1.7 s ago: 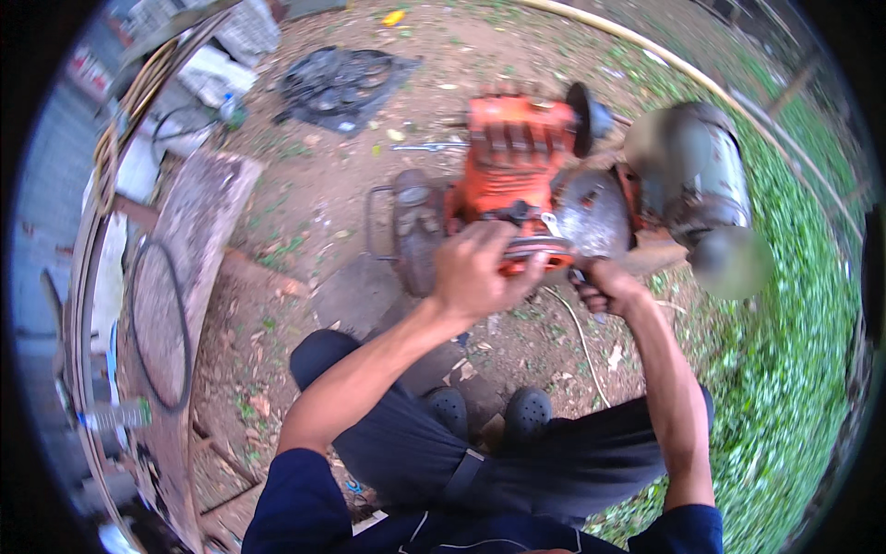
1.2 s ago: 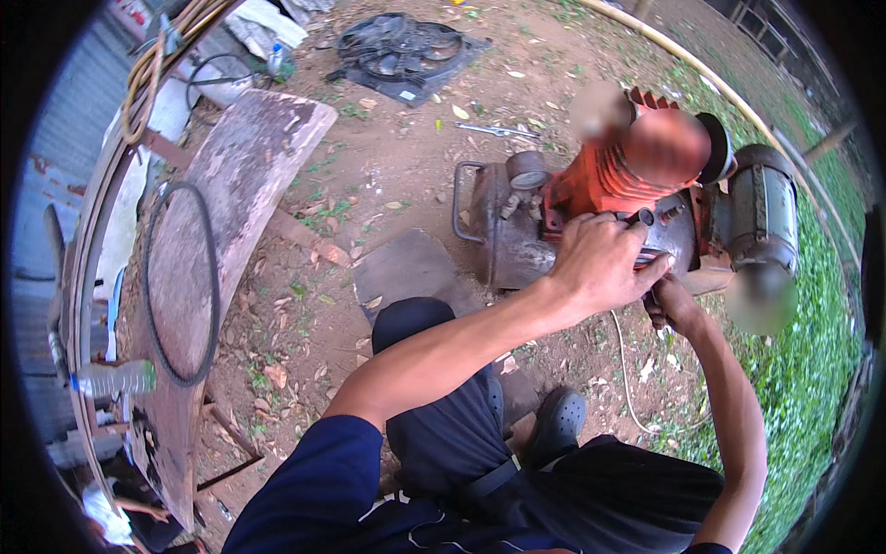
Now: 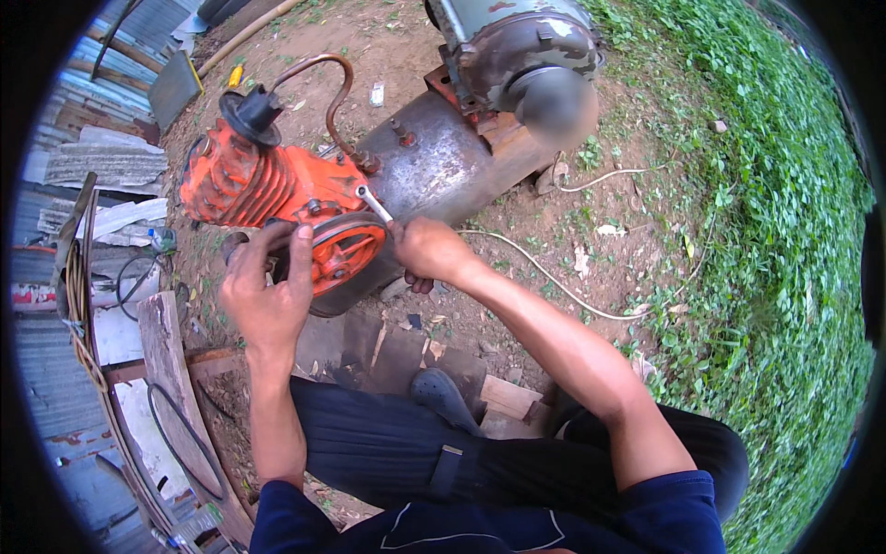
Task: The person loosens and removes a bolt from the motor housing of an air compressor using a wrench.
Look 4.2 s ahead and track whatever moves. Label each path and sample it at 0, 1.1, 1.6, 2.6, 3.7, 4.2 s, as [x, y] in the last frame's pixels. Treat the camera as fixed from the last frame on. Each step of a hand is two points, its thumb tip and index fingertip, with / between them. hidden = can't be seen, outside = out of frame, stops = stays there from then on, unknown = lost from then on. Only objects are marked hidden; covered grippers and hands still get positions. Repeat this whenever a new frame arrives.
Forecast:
silver combination wrench: [392, 229] [400, 220] [407, 220] [435, 223] [443, 175] [419, 187]
left hand: [303, 231]/[288, 230] [354, 207]/[333, 213] [360, 209]/[343, 213] [330, 224]/[326, 219] [335, 207]/[331, 212] [340, 207]/[335, 209]
right hand: [387, 223]/[407, 260] [394, 220]/[403, 241] [396, 217]/[407, 238] [428, 225]/[416, 220] [449, 178]/[444, 164] [416, 190]/[418, 173]

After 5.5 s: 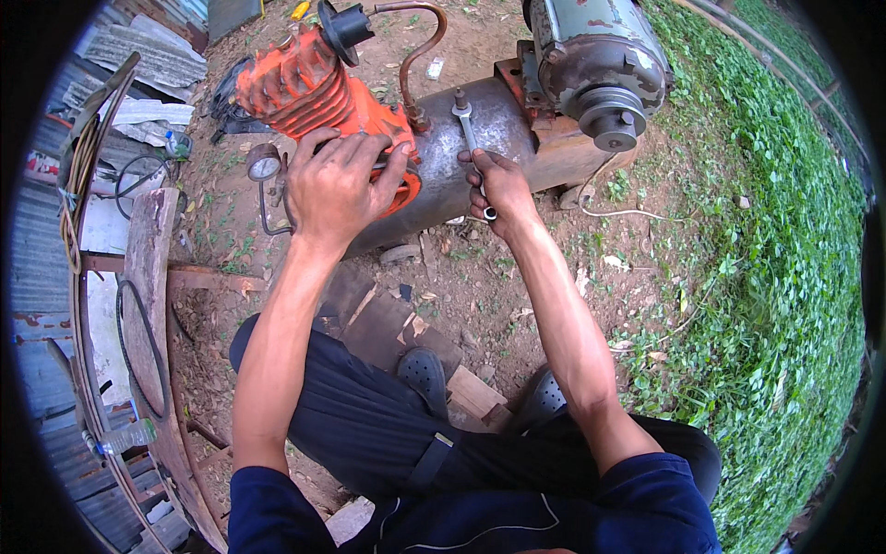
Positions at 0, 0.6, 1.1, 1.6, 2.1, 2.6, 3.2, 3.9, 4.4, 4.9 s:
silver combination wrench: [475, 159] [486, 151] [498, 145] [497, 140] [497, 144] [489, 146] [493, 159] [496, 159] stops
left hand: [398, 148]/[381, 151] [407, 147]/[381, 154] [479, 186]/[460, 166] [465, 199]/[443, 176] [490, 155]/[502, 171] [479, 137]/[522, 141] [511, 138]/[545, 153] [524, 144]/[524, 177] [522, 156]/[516, 184] [520, 162]/[517, 186]
right hand: [477, 149]/[460, 159] [491, 173]/[500, 139] [498, 173]/[506, 136] [504, 169]/[510, 137] [493, 164]/[504, 143] [488, 161]/[500, 157] [543, 168]/[541, 168] [639, 106]/[629, 109] unknown

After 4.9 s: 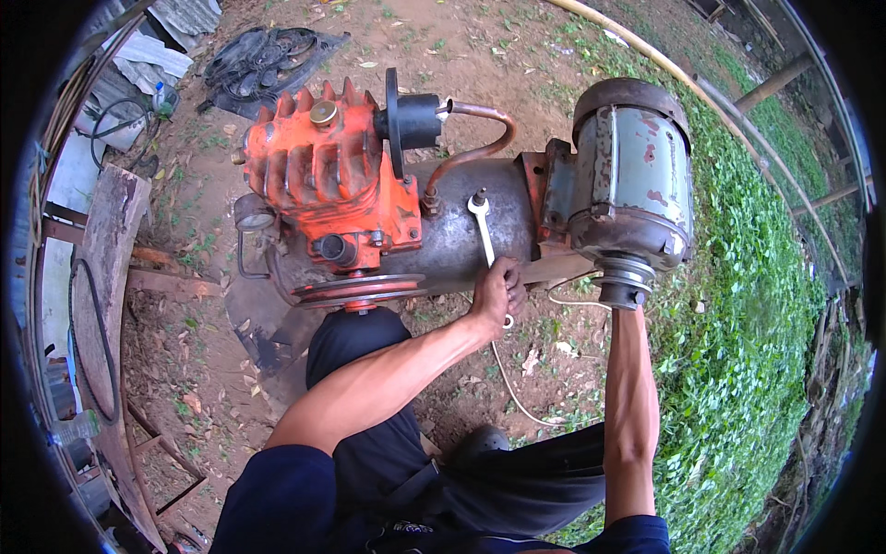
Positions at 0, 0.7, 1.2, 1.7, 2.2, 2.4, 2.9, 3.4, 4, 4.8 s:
silver combination wrench: [491, 258] [490, 247] [472, 271] [466, 246] [474, 252] [474, 246] [486, 243] [504, 284] [500, 286] [560, 302]
left hand: [512, 260]/[504, 283] [495, 232]/[501, 258] [474, 250]/[484, 274] [463, 225]/[481, 251] [471, 229]/[488, 257] [471, 226]/[491, 253] [494, 228]/[507, 251] [506, 283]/[469, 282] [480, 283]/[459, 270] [559, 285]/[547, 223]

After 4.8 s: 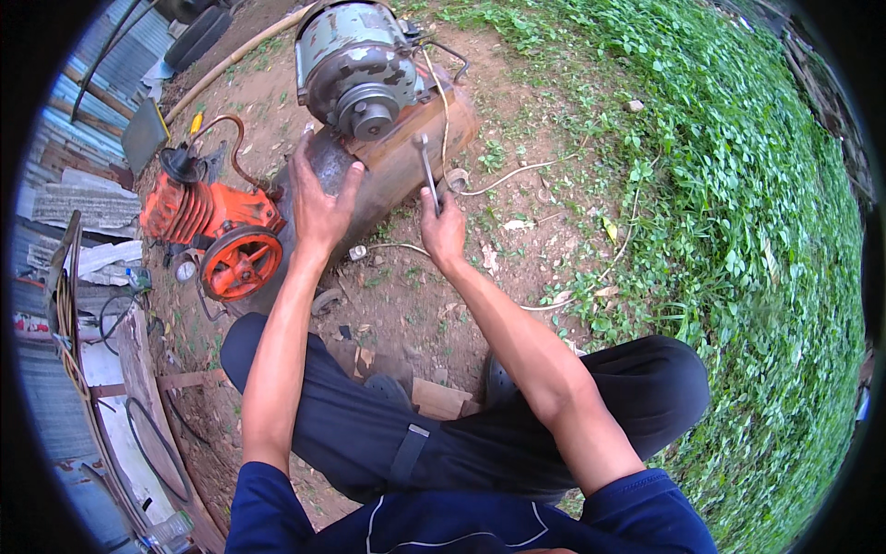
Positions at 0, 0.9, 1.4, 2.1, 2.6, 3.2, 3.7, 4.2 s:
silver combination wrench: [432, 184] [466, 147] [337, 223] [317, 220] [314, 226] [294, 232] [299, 217] [316, 209]
left hand: [358, 165]/[315, 138] [421, 90]/[399, 76] [218, 233]/[198, 214] [206, 255]/[201, 252] [200, 262]/[208, 265] [198, 265]/[208, 273] [208, 255]/[214, 268] [210, 249]/[216, 262]
right hand: [423, 190]/[430, 205] [454, 151]/[449, 168] [342, 229]/[352, 242] [317, 242]/[314, 237] [318, 238]/[310, 227] [298, 238]/[290, 220] [312, 225]/[294, 208] [330, 218]/[297, 198]

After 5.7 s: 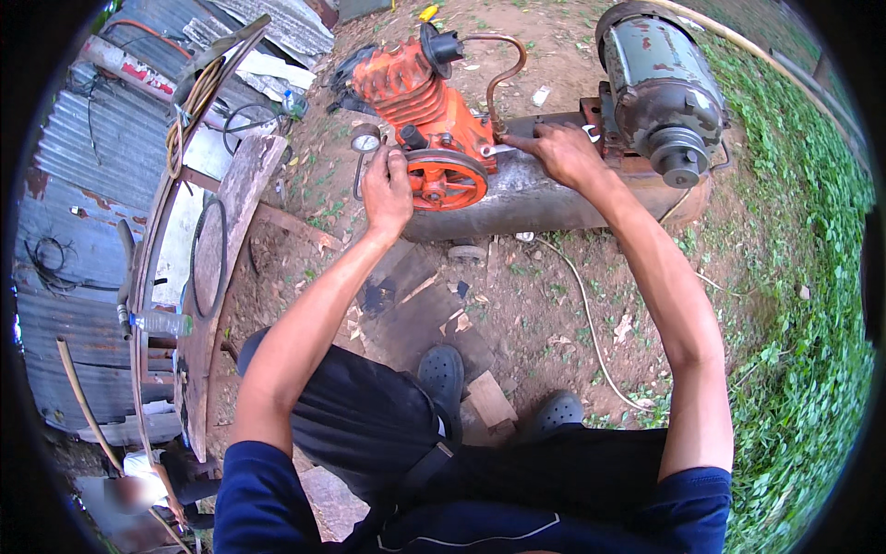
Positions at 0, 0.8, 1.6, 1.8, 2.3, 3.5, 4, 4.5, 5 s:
silver combination wrench: [537, 140] [505, 189] [537, 136] [523, 170] [512, 182] [533, 137] [502, 203] [496, 201] [493, 204]
left hand: [392, 153]/[397, 160] [395, 152]/[402, 164] [400, 149]/[410, 154] [404, 147]/[413, 152] [398, 145]/[405, 153] [408, 148]/[413, 161] [407, 147]/[408, 160] stops
right hand: [542, 148]/[509, 138] [513, 196]/[505, 165] [539, 143]/[523, 132] [523, 172]/[524, 167] [515, 194]/[513, 163] [543, 137]/[546, 130] [496, 197]/[497, 206] [490, 191]/[483, 206] [489, 187]/[484, 202]

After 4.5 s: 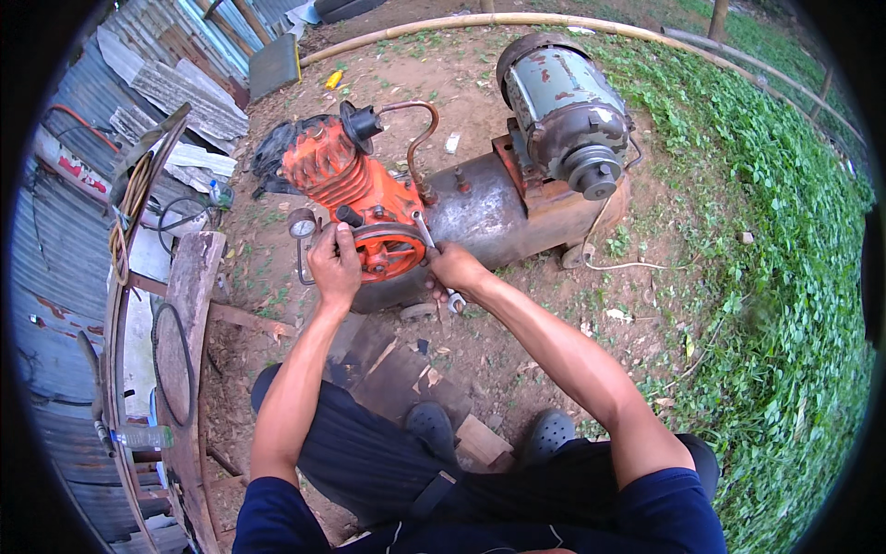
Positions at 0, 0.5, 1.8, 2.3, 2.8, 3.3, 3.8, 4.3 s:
silver combination wrench: [435, 256] [432, 260] [447, 248] [447, 239] [432, 246] [453, 232] [456, 191] [462, 220]
right hand: [426, 249]/[424, 264] [425, 245]/[423, 260] [453, 251]/[446, 252] [460, 256]/[449, 240] [443, 269]/[437, 242] [468, 245]/[455, 231] [473, 188]/[456, 185] [479, 226]/[466, 216]

